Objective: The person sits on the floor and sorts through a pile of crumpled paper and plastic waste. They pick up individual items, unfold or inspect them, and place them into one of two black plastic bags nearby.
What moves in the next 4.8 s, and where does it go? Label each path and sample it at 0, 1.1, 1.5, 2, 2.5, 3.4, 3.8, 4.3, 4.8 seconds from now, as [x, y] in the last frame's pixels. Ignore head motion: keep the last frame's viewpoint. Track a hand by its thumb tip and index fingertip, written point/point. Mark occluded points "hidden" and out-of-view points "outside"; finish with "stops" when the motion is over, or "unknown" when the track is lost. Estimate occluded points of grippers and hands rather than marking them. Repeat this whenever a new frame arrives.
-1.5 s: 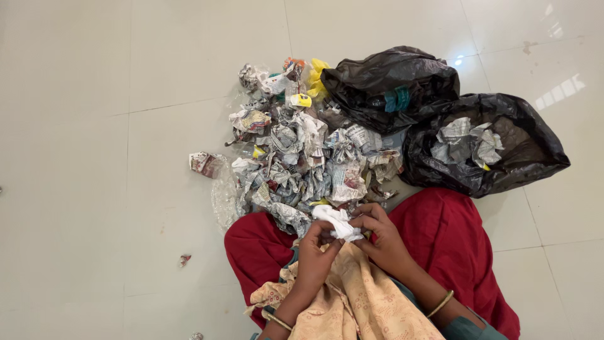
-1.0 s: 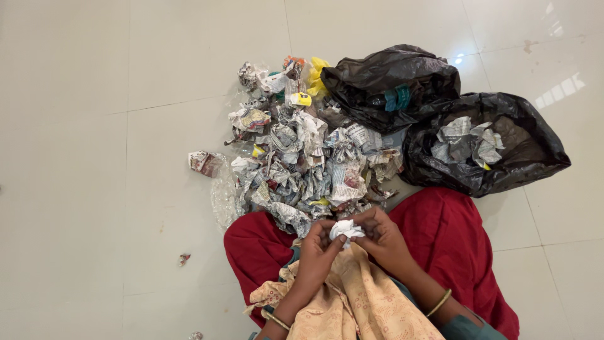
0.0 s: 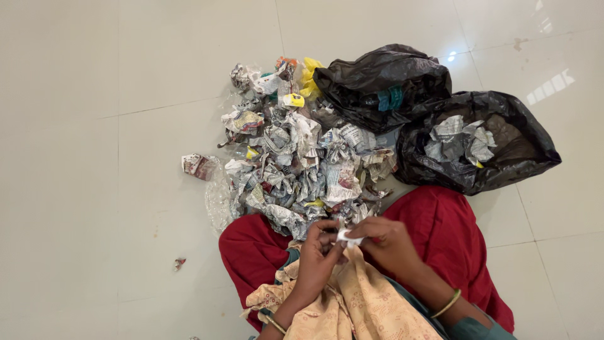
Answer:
crumpled white paper: [349, 238] [506, 134] stops
newspaper piece with red lettering: [341, 182] [341, 182] [345, 185] [356, 226] [341, 221] [333, 228] [346, 232] [367, 242] [350, 247]
left hand: [343, 243]/[337, 225] [322, 237]/[316, 220] [329, 238]/[319, 218] [322, 223]/[323, 221] [314, 224]/[315, 216] [336, 240]/[333, 231] [337, 240]/[337, 232] [351, 264]/[362, 248] [347, 252]/[331, 236]
right hand: [357, 240]/[347, 234] [343, 208]/[333, 184] [369, 185]/[366, 179] [390, 187]/[384, 189] [359, 224]/[357, 204] [338, 252]/[336, 221] [355, 237]/[348, 220] [371, 233]/[356, 229] [345, 253]/[336, 237]

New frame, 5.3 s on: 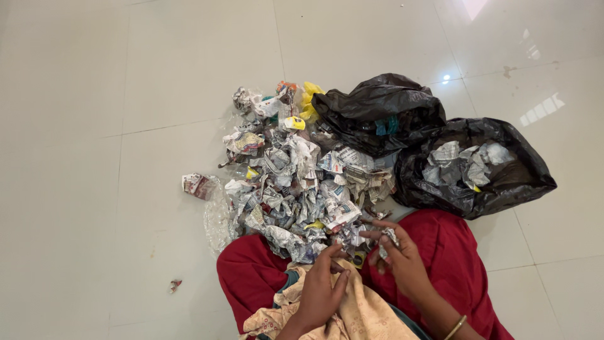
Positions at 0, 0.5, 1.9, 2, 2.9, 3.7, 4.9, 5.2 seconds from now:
newspaper piece with red lettering: [388, 240] [373, 253] hidden hidden hidden hidden hidden hidden
newspaper scrap with orange print: [341, 212] [341, 212] [341, 212] [341, 212] [341, 212] [341, 212] [349, 216] [350, 224]
left hand: [347, 274]/[338, 245] [352, 278]/[341, 246] [356, 277]/[344, 244] [356, 277]/[343, 243] [356, 282]/[344, 250] [357, 282]/[345, 249] [347, 273]/[335, 242] [343, 257]/[329, 230]
right hand: [384, 236]/[374, 223] [368, 250]/[356, 244] [413, 224]/[413, 249] [428, 218]/[424, 244] [460, 176]/[487, 146] [372, 239]/[371, 217] [365, 228]/[366, 218] [365, 238]/[364, 229]

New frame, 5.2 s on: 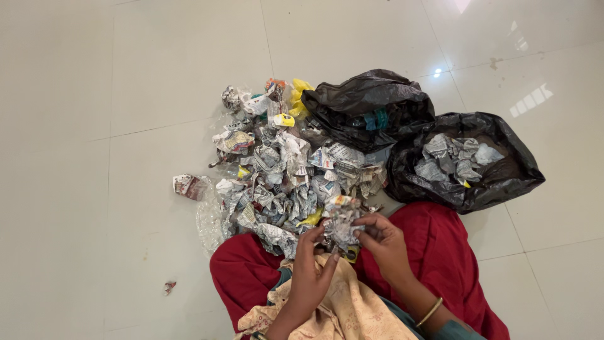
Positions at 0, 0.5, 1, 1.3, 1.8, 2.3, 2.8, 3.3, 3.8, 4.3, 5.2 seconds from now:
newspaper scrap with orange print: [341, 222] [328, 244] [331, 243] [337, 253] [344, 261] [345, 250] [346, 251] [349, 250] [337, 250] [332, 263] [346, 265]
left hand: [336, 254]/[321, 227] [322, 239]/[306, 214] [319, 240]/[316, 228] [324, 248]/[325, 236] [337, 257]/[334, 244] [339, 262]/[339, 248] [336, 259]/[336, 251] [344, 266]/[345, 258] [345, 262]/[335, 233] [334, 268]/[328, 257] [343, 267]/[340, 263]
right hand: [357, 234]/[356, 226] [346, 252]/[349, 237] [351, 237]/[346, 219] [365, 214]/[354, 200] [344, 260]/[338, 246] [361, 267]/[347, 241] [348, 257]/[345, 244] [353, 254]/[351, 241] [354, 261]/[341, 244] [343, 278]/[335, 255] [355, 271]/[353, 263]

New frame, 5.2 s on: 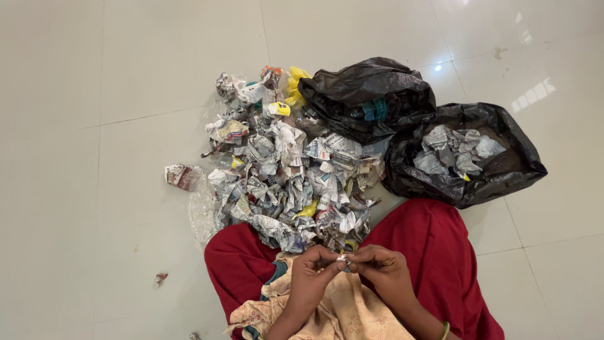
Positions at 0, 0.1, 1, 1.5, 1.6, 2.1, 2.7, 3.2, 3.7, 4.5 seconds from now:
newspaper scrap with orange print: [345, 262] [346, 262] [424, 209] hidden hidden hidden hidden hidden hidden hidden
yellow plastic scrap: [307, 210] [307, 210] [307, 210] [307, 210] [307, 210] [307, 210] [307, 210] [307, 210] [313, 216] [333, 228]
left hand: [342, 263]/[339, 259] [342, 264]/[339, 261] [339, 269]/[339, 255] [339, 271]/[340, 260] [340, 270]/[341, 260] [338, 267]/[340, 256] [284, 197]/[289, 176] [327, 228]/[316, 215] [328, 231]/[315, 221] [337, 249]/[333, 244]
right hand: [353, 267]/[352, 259] [353, 268]/[353, 261] [435, 212]/[430, 199] [563, 166]/[580, 153] [479, 181]/[488, 159] [350, 245]/[347, 221] [336, 267]/[328, 245] [335, 270]/[325, 252] [337, 270]/[327, 256] [341, 259]/[346, 225]

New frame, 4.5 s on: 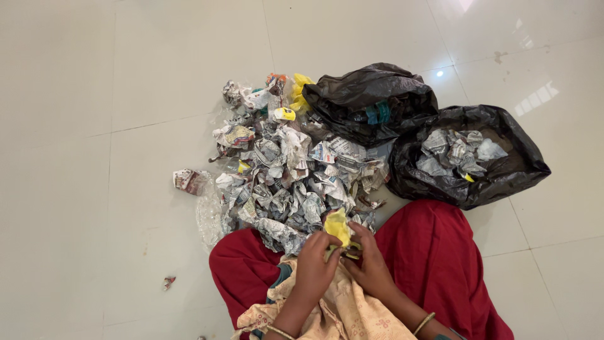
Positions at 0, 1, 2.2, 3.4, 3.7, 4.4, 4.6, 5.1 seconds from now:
yellow plastic scrap: [337, 228] [326, 248] [343, 264] [357, 250] [345, 249] [349, 249] [352, 247] [334, 248]
left hand: [340, 250]/[336, 245] [283, 228]/[274, 217] [345, 263]/[338, 254] [364, 280]/[352, 272] [345, 268]/[345, 259] [346, 261]/[339, 237] [349, 262]/[345, 246] [334, 251]/[333, 245]
right hand: [344, 261]/[349, 226] [351, 248]/[351, 253] [351, 257]/[348, 254] [361, 247]/[357, 240] [354, 268]/[345, 244] [353, 259]/[349, 236] [353, 253]/[348, 236] [344, 255]/[336, 243]

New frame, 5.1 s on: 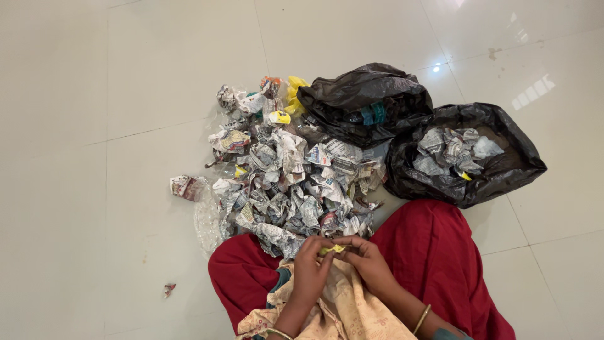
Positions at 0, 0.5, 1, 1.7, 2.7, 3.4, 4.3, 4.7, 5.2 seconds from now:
yellow plastic scrap: [332, 249] [326, 250] [338, 255] [338, 257] [381, 218] [371, 222] [369, 134] [390, 89] [374, 95]
left hand: [333, 252]/[331, 246] [325, 253]/[324, 246] [344, 262]/[342, 250] [332, 254]/[329, 246] [331, 260]/[330, 252] [332, 262]/[332, 254] [326, 264]/[325, 258] [323, 268]/[323, 260] [328, 271]/[328, 264]
right hand: [343, 255]/[335, 244] [339, 257]/[333, 243] [344, 255]/[342, 244] [343, 265]/[337, 252] [397, 224]/[390, 219] [384, 228]/[375, 220] [373, 137]/[370, 129] [377, 113]/[385, 90] [390, 50]/[408, 26]

